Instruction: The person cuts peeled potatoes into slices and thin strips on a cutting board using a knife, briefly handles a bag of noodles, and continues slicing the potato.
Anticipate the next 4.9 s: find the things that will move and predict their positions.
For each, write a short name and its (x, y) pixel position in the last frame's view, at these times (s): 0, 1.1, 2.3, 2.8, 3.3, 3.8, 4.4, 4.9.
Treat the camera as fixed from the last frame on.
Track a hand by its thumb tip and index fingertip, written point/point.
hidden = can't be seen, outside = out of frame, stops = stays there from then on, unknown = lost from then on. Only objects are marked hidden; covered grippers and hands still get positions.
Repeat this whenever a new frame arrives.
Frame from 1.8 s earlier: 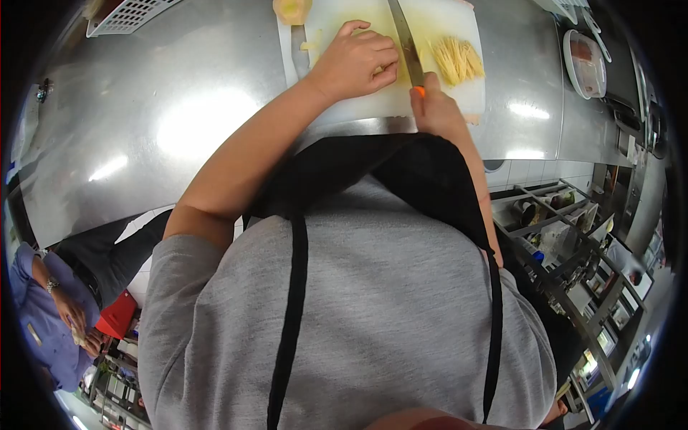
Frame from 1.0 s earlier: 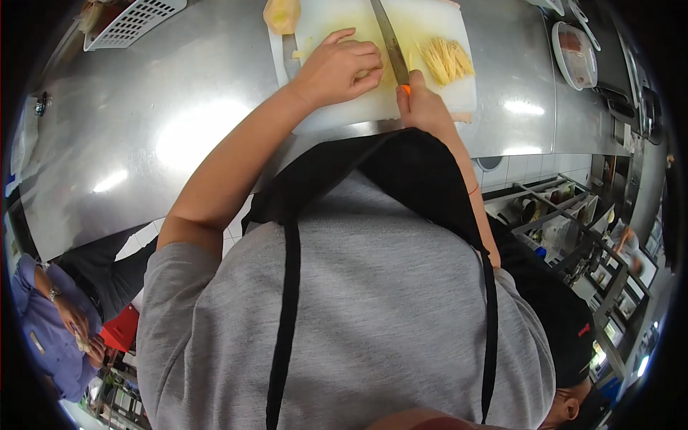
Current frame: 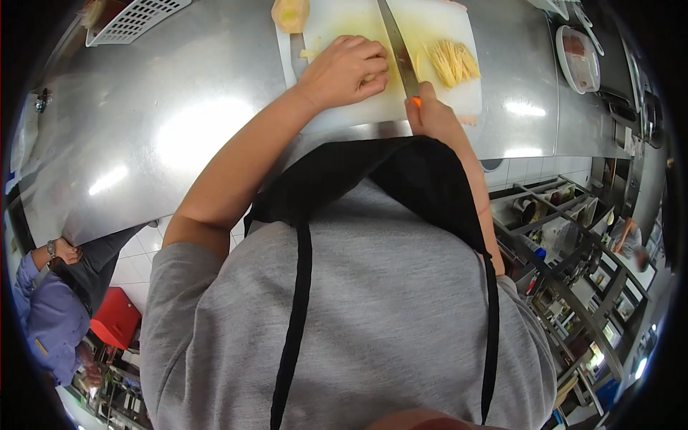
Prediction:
orange-handled chef's knife: (407, 73) (401, 71) (396, 69) (400, 70) (402, 68) (393, 61) (399, 65) (401, 67)
right hand: (404, 100)/(419, 97) (399, 99)/(413, 97) (393, 98)/(408, 96) (398, 98)/(412, 94) (401, 96)/(414, 93) (390, 88)/(404, 88) (398, 92)/(411, 91) (399, 94)/(412, 93)

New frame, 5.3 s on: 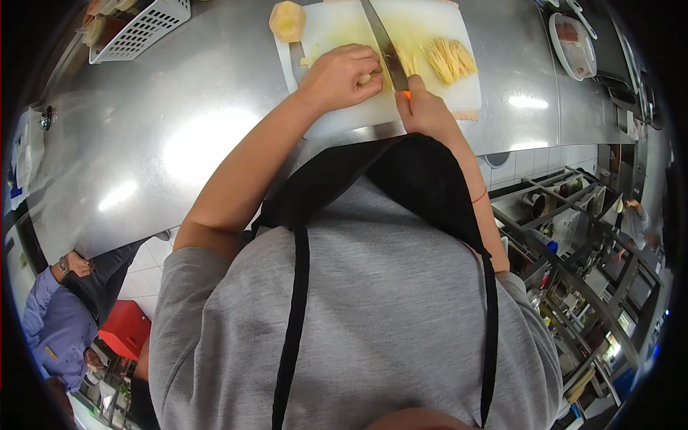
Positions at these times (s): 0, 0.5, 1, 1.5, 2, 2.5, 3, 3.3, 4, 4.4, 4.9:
orange-handled chef's knife: (396, 67) (393, 61) (396, 67) (398, 68) (393, 71) (393, 71) (389, 63) (423, 75) (473, 77) (456, 80) (434, 99)
left hand: (377, 79)/(375, 73) (376, 78)/(375, 73) (377, 79)/(375, 75) (378, 79)/(376, 73) (377, 78)/(376, 74) (378, 79)/(376, 75) (378, 79)/(378, 74) (386, 83)/(381, 75) (457, 66)/(460, 60) (455, 63)/(455, 61) (360, 31)/(372, 15)
right hand: (397, 94)/(408, 92) (396, 87)/(407, 88) (398, 93)/(409, 92) (398, 95)/(411, 95) (393, 98)/(406, 98) (393, 97)/(407, 98) (392, 91)/(403, 92) (425, 101)/(434, 101) (472, 107)/(481, 93) (457, 114)/(466, 98) (448, 131)/(446, 120)

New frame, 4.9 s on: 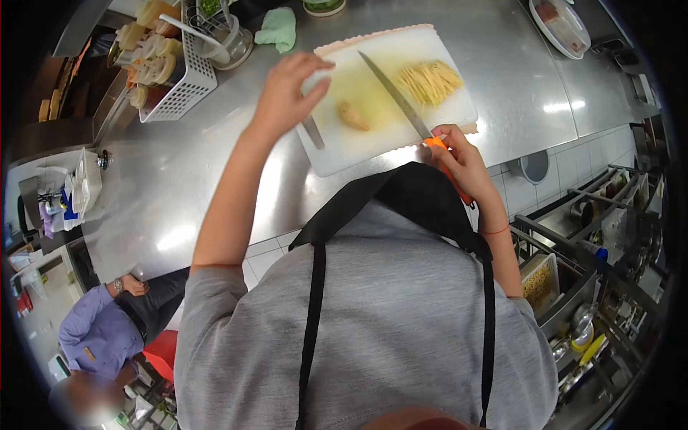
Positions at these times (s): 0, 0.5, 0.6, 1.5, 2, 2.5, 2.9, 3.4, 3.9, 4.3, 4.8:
orange-handled chef's knife: (415, 119) (438, 104) (424, 119) (445, 139) (414, 123) (375, 132) (378, 138) (402, 128) (415, 111) (377, 134) (379, 140)
small peeled potato piece: (353, 116) (353, 116) (353, 116) (356, 115) (357, 115) (350, 107) (349, 106) (360, 98) (360, 98) (353, 109) (353, 109)
left hand: (325, 80)/(331, 65) (349, 131)/(338, 92) (356, 132)/(345, 91) (364, 135)/(352, 99) (366, 132)/(352, 102) (354, 117)/(342, 103) (356, 116)/(342, 105) (364, 124)/(354, 100) (345, 78)/(335, 48) (358, 124)/(349, 101) (355, 119)/(345, 104)
right hand: (434, 146)/(433, 137) (444, 131)/(444, 114) (443, 145)/(442, 128) (470, 168)/(467, 151) (432, 142)/(429, 124) (419, 161)/(401, 128) (422, 174)/(404, 136) (426, 158)/(414, 128) (434, 146)/(429, 118) (416, 157)/(404, 131) (425, 173)/(410, 138)

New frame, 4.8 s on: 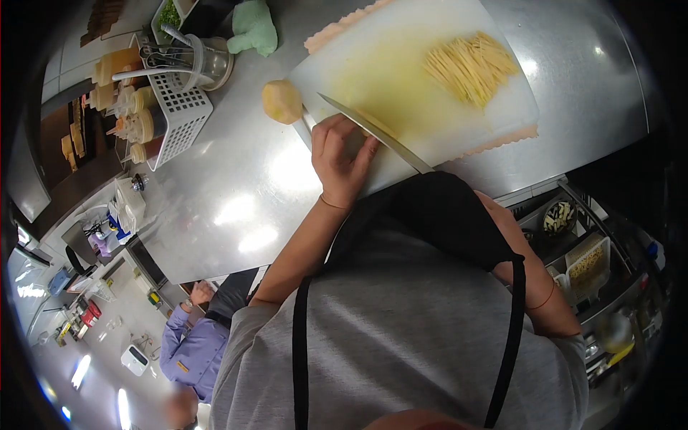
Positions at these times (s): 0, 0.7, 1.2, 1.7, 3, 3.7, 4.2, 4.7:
orange-handled chef's knife: (410, 158) (414, 159) (414, 158) (415, 154) (399, 97) stops
clear bag of noodles: hidden (594, 26) (594, 26) (594, 26) (594, 26) (585, 19) (581, 16) (587, 19)

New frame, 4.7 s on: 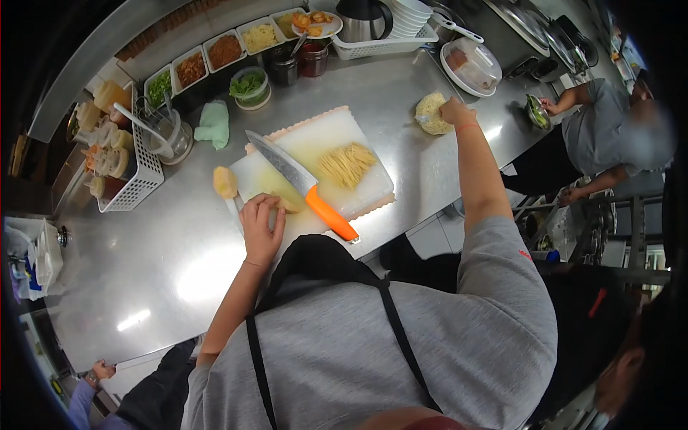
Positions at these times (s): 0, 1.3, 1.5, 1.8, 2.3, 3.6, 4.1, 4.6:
clear bag of noodles: (433, 113) (434, 118) (433, 126) (404, 145) (266, 287) hidden (427, 142) (425, 139)
left hand: (282, 211)/(276, 199) (279, 212)/(272, 200) (283, 200)/(275, 185) (315, 220)/(294, 185) (264, 263)/(244, 252) unknown
right hand: (444, 114)/(446, 106) (438, 122)/(444, 124) (427, 142)/(441, 133) (415, 157)/(421, 143) (291, 270)/(278, 250) unknown

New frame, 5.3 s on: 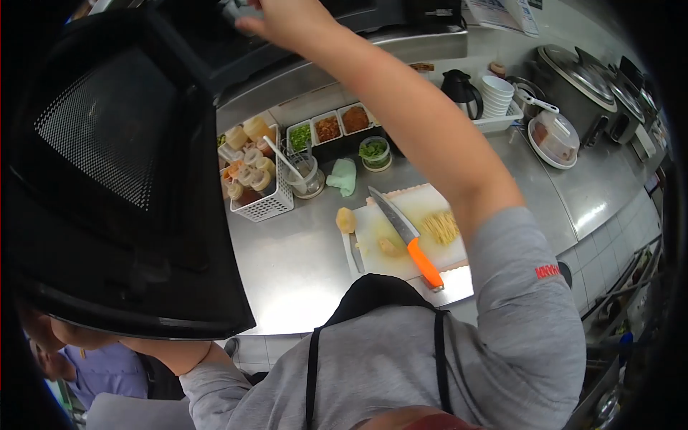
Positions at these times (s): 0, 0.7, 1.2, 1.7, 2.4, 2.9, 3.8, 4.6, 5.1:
clear bag of noodles: hidden hidden (506, 207) (506, 207) (490, 160) (268, 15) hidden hidden hidden
black microwave door: (124, 177) (121, 188) (119, 195) (117, 196) (135, 220) (130, 204) (237, 17) (271, 30) hidden
translucent plastic measuring cup: (241, 13) (373, 67) (456, 128) (472, 158) (465, 161) stops

